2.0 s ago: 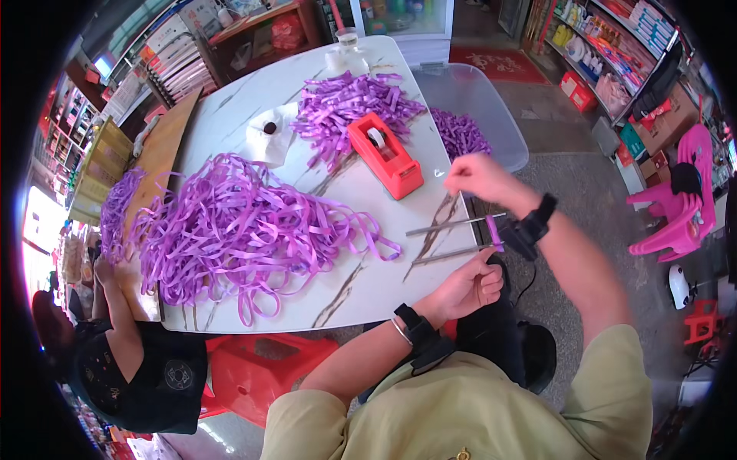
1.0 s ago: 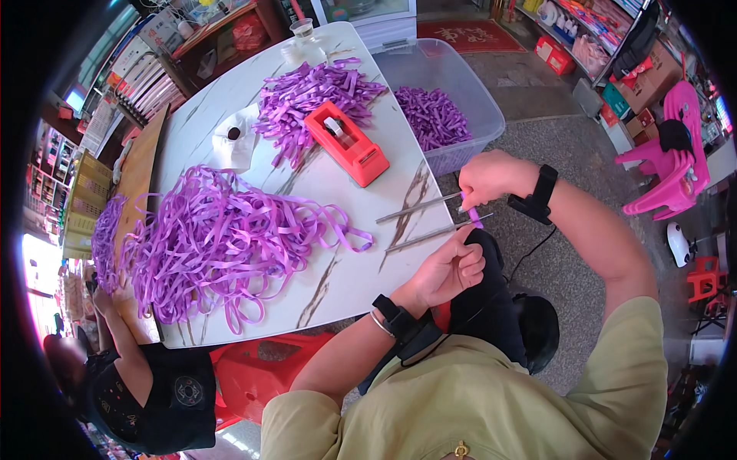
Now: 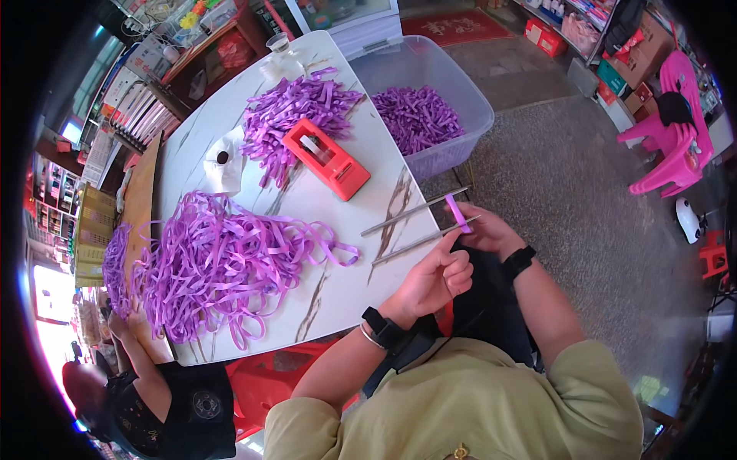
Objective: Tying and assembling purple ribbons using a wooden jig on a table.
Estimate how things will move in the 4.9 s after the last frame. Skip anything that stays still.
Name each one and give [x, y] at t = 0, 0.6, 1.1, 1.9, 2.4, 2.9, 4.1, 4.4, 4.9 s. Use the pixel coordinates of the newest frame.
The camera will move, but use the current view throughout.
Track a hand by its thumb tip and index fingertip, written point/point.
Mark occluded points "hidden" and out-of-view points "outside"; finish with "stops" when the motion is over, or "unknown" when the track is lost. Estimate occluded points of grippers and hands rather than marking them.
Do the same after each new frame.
right hand: [460, 204]/[447, 210] [457, 213]/[450, 216] [442, 211]/[429, 211] [453, 205]/[454, 212] [471, 199]/[463, 209] [470, 200]/[466, 205] [467, 207]/[463, 213] [453, 216]/[449, 219] [446, 216]/[441, 227]

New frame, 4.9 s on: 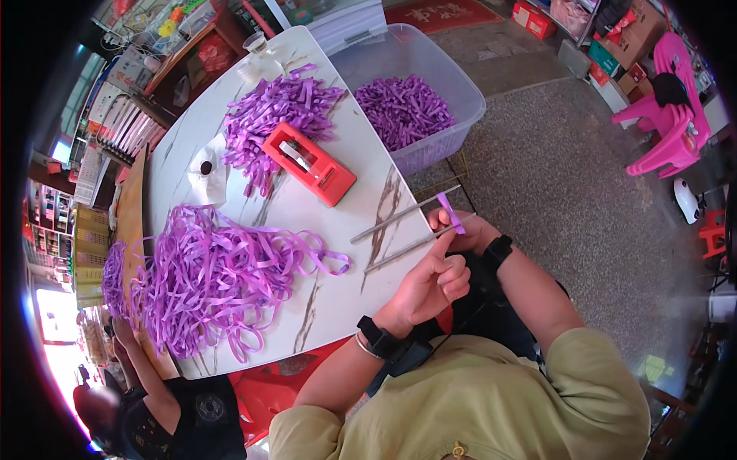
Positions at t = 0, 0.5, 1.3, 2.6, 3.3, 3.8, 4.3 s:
small wound purple ribbon bundle: [450, 213] [452, 214] [455, 211] [533, 181] [369, 263] hidden hidden
left hand: [451, 264]/[462, 227] [453, 261]/[465, 228] [454, 261]/[464, 226] [442, 250]/[470, 239] [330, 256]/[339, 253] [211, 115]/[216, 118] [320, 312]/[323, 286]
right hand: [438, 214]/[433, 226] [448, 205]/[465, 206] [453, 203]/[446, 208] [536, 167]/[523, 169] [457, 276]/[441, 260] unknown

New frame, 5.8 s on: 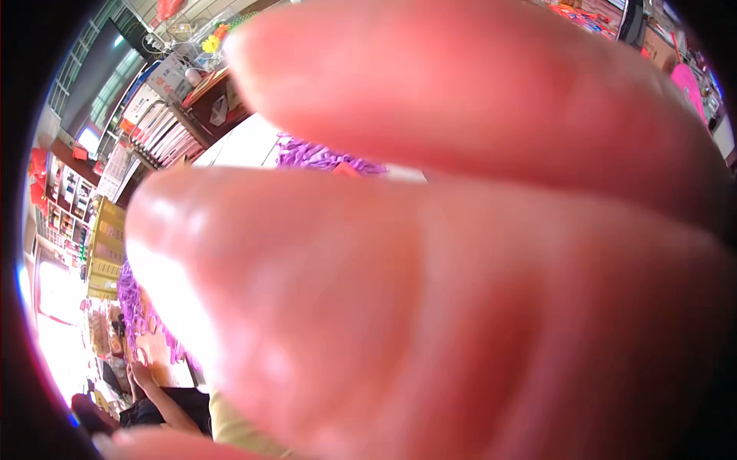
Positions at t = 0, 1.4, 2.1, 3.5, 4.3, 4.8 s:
white paper tissue: [291, 190] [291, 190] [291, 190] [291, 190] [272, 173] [606, 339]
left hand: [237, 180]/[241, 178] [346, 243]/[372, 198] outside [284, 168]/[261, 170] [244, 156]/[246, 153] [513, 314]/[523, 303]
right hand: [422, 308]/[366, 260] [497, 422]/[464, 387] outside [663, 308]/[669, 264] [654, 304]/[653, 269] [570, 352]/[593, 263]

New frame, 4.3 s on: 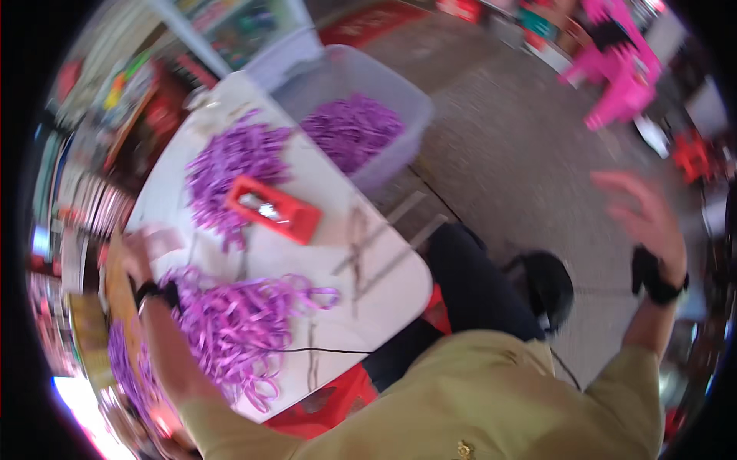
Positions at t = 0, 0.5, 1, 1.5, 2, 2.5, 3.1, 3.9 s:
white paper tissue: [159, 242] [643, 335] [558, 301] [547, 294] [527, 291] [533, 301] stops
knotted purple ribbon loop: hidden hidden hidden hidden hidden hidden [237, 311] [98, 303]
left hand: [134, 234]/[135, 229] [446, 304]/[449, 295] [493, 269]/[489, 257] [519, 287]/[507, 259] [403, 363]/[403, 340] [307, 317]/[304, 299] [222, 290]/[226, 283] unknown
right hand: [615, 215]/[600, 177] [536, 314]/[525, 204] [516, 280]/[512, 242] [522, 273]/[522, 261] [521, 300]/[528, 292] [551, 257]/[553, 254] [450, 251]/[423, 234] [250, 276]/[216, 247]

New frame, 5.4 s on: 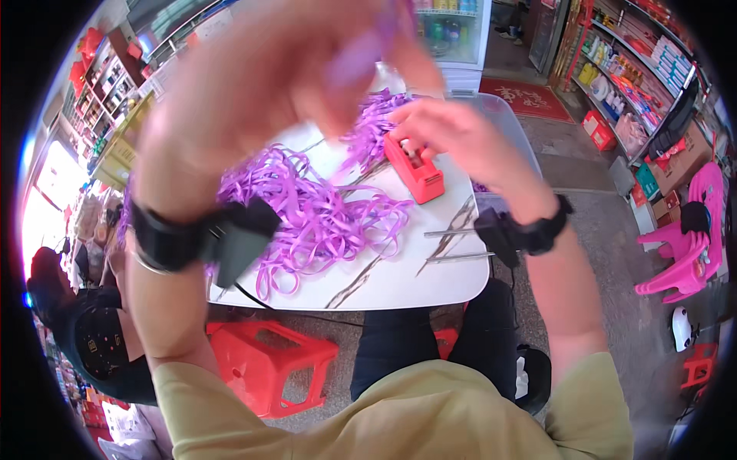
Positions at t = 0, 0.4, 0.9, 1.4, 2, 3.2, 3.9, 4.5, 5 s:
knotted purple ribbon loop: [363, 52] [570, 229] [556, 257] [538, 272] [531, 282] [538, 257] [564, 242] [569, 248] [565, 249]
left hand: [362, 8]/[392, 18] [559, 220]/[566, 221] [532, 261]/[538, 268] [513, 281]/[511, 275] [510, 284]/[514, 265] [520, 263]/[524, 262] [522, 280]/[523, 263] [544, 304]/[551, 289] [550, 258]/[560, 242]
right hand: [414, 125]/[395, 128] [575, 232]/[553, 205] [582, 263]/[576, 277] [562, 280]/[554, 279] [552, 288]/[545, 287] [564, 266]/[553, 278] [584, 241]/[564, 246] [589, 229]/[563, 216] [587, 252]/[565, 256]

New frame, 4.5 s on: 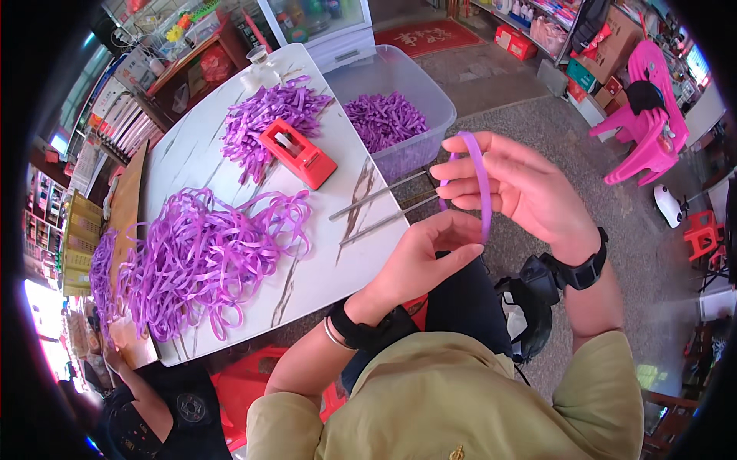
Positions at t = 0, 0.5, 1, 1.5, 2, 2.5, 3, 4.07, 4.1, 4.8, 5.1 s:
knotted purple ribbon loop: [479, 178] [469, 183] [468, 208] [469, 207] [470, 205] [464, 202] [465, 215] [467, 187] [468, 187] [449, 214] [431, 223]
left hand: [476, 251]/[481, 230] [452, 201]/[464, 176] [450, 202]/[472, 221] [448, 205]/[459, 216] [443, 208]/[462, 212] [451, 210]/[456, 213] [448, 224]/[445, 223] [439, 189]/[444, 206] [434, 191]/[439, 209] [371, 274]/[365, 283] [355, 321]/[348, 315]
right hand: [490, 148]/[452, 145] [498, 178]/[470, 192] [506, 206]/[498, 226] [487, 230]/[478, 180] [490, 203]/[486, 191] [484, 197]/[481, 186] [478, 202]/[476, 221] [490, 190]/[482, 185] [492, 187]/[485, 181] [521, 135]/[510, 133] [505, 152]/[495, 148]

